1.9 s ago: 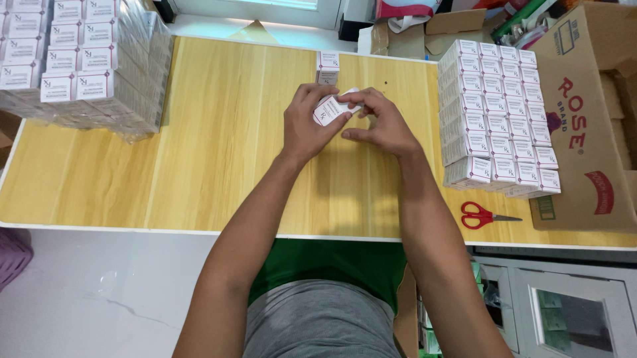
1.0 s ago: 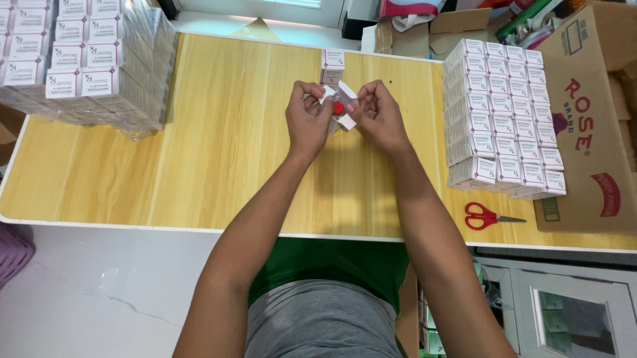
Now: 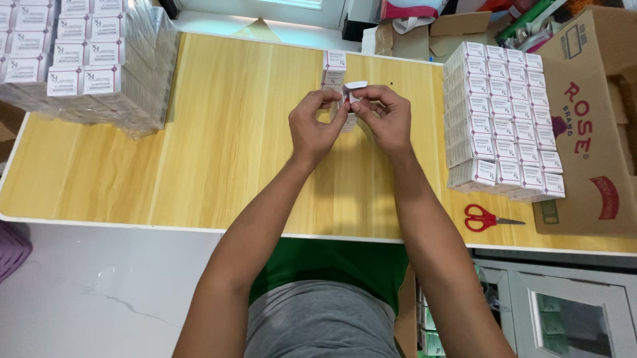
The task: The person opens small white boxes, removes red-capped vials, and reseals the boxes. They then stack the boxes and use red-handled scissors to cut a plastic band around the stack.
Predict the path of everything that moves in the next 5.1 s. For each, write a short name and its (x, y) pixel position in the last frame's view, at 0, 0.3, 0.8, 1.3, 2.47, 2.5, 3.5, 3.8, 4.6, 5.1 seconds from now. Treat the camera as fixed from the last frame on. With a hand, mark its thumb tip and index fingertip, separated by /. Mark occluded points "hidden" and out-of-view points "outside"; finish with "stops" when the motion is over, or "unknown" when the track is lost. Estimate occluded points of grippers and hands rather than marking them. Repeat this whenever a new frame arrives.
small white medicine box: (346, 110) (345, 111) (346, 110) (346, 107) (350, 107) (349, 107) (428, 178) (428, 178) (442, 103) (416, 100)
left hand: (346, 104)/(337, 95) (347, 107)/(337, 102) (342, 108)/(341, 102) (342, 106)/(340, 92) (341, 109)/(343, 105) (341, 109)/(343, 105) (370, 142)/(371, 136) (369, 142)/(370, 136) (375, 146)/(375, 138) (373, 148)/(372, 142)
right hand: (355, 106)/(357, 95) (354, 107)/(353, 96) (355, 109)/(356, 76) (353, 110)/(357, 96) (352, 110)/(358, 109) (351, 109)/(358, 110) (424, 184)/(437, 162) (421, 184)/(432, 161) (402, 108)/(408, 87) (419, 107)/(422, 86)

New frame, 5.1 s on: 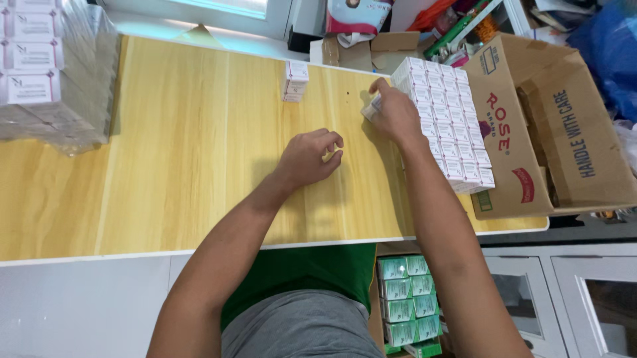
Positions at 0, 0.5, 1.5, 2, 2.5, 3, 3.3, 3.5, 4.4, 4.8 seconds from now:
small white medicine box: (373, 107) (378, 90) (393, 70) stops
small white medicine box: (295, 81) (295, 81) (296, 88) (306, 121) (303, 124) (306, 127) (302, 119) (298, 115) (292, 109) (295, 111)
left hand: (340, 153)/(339, 147) (342, 155)/(340, 150) (302, 120)/(292, 102) (320, 133)/(309, 102) (313, 141)/(313, 109) (315, 138)/(318, 110) (313, 137)/(307, 105) (307, 132)/(302, 99) (302, 125)/(296, 93) (304, 125)/(300, 95)
right hand: (376, 113)/(378, 94) (381, 91)/(391, 78) (296, 98)/(292, 63) (319, 115)/(311, 98) (318, 124)/(319, 107) (322, 128)/(322, 109) (334, 120)/(319, 112) (329, 118)/(312, 107) (311, 118)/(307, 110) (317, 110)/(310, 98)

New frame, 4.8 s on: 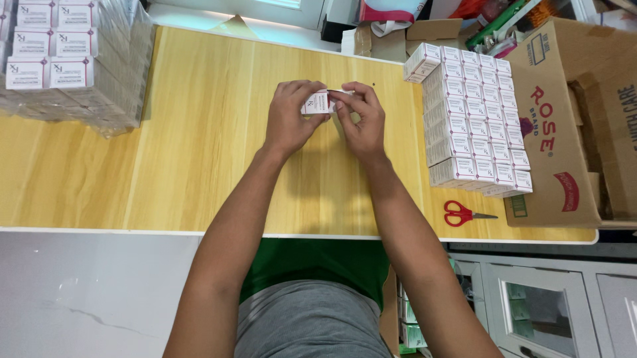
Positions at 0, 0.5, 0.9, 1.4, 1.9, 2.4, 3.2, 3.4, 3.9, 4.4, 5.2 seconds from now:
red-capped glass vial: hidden hidden hidden hidden hidden hidden (336, 112) (335, 114) (338, 109) (334, 111) (325, 104)
left hand: (325, 118)/(322, 88) (329, 116)/(321, 90) (323, 112)/(317, 89) (318, 99)/(312, 81) (334, 130)/(335, 93) (325, 147)/(322, 106) (323, 129)/(325, 98) (322, 130)/(325, 99) (322, 128)/(322, 97) (321, 129)/(321, 97) (338, 117)/(306, 99)
right hand: (339, 104)/(333, 91) (328, 117)/(329, 95) (327, 120)/(327, 88) (330, 111)/(336, 79) (328, 126)/(335, 96) (329, 121)/(326, 115) (340, 121)/(344, 110) (341, 121)/(344, 110) (347, 116)/(346, 101) (347, 108)/(347, 109) (332, 109)/(329, 97)

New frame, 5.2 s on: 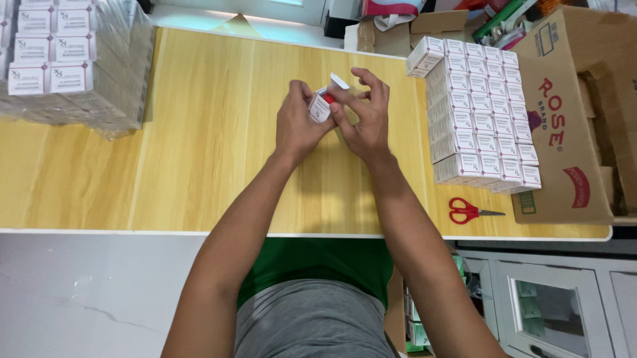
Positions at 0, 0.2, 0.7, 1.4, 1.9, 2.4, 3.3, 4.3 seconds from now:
small white medicine box: (320, 106) (315, 99) (329, 97) (325, 106) (333, 103) (339, 106) (336, 99) (363, 88)
left hand: (341, 114)/(309, 97) (335, 111)/(296, 90) (335, 109)/(314, 77) (333, 110)/(317, 84) (337, 108)/(317, 78) (332, 106)/(336, 89) (332, 108)/(337, 97) (324, 117)/(336, 91)
right hand: (334, 106)/(332, 94) (332, 112)/(333, 86) (343, 104)/(350, 80) (342, 103)/(352, 82) (346, 99)/(355, 75) (347, 102)/(348, 89) (347, 102)/(345, 97) (364, 98)/(374, 87)

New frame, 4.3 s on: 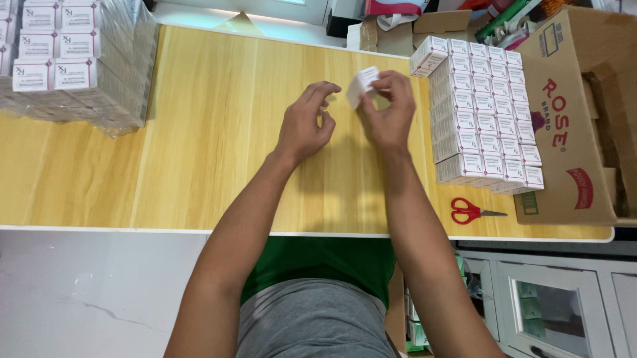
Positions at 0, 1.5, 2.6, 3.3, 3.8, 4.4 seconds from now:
small white medicine box: (363, 87) (437, 74) stops
plastic-wrapped pack of white boxes: (71, 46) (71, 46) (71, 46) (71, 46) (111, 57) (329, 111)
left hand: (325, 115)/(337, 89) (330, 120)/(339, 98) (330, 123)/(335, 101) (218, 130)/(188, 105) (175, 98)/(61, 89) (345, 158)/(310, 144)
right hand: (364, 96)/(374, 85) (401, 93)/(408, 93) (376, 94)/(374, 85) (277, 190)/(263, 143) (280, 197)/(262, 160) (373, 157)/(371, 132)

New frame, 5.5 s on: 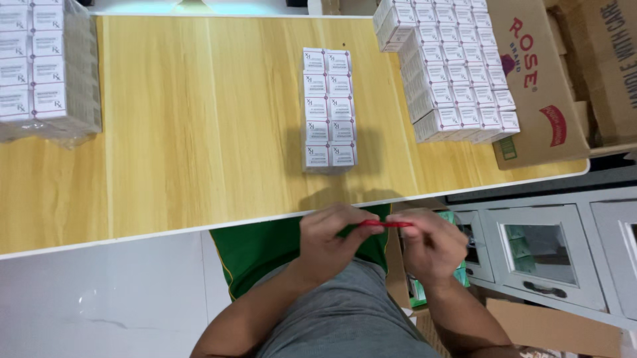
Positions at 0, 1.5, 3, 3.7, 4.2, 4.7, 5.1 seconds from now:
red-handled scissors: (386, 224) (348, 74) (348, 183) (336, 107) (337, 68) (347, 160) (424, 176)
left hand: (378, 228)/(373, 217) (356, 169)/(320, 121) (359, 170)/(305, 122) (356, 170)/(304, 121) (360, 173)/(304, 123) (354, 168)/(302, 122) (355, 169)/(308, 124)
right hand: (404, 224)/(401, 215) (352, 88)/(356, 49) (367, 199)/(352, 165) (357, 149)/(343, 107) (353, 97)/(340, 59) (370, 192)/(351, 158) (439, 187)/(436, 173)

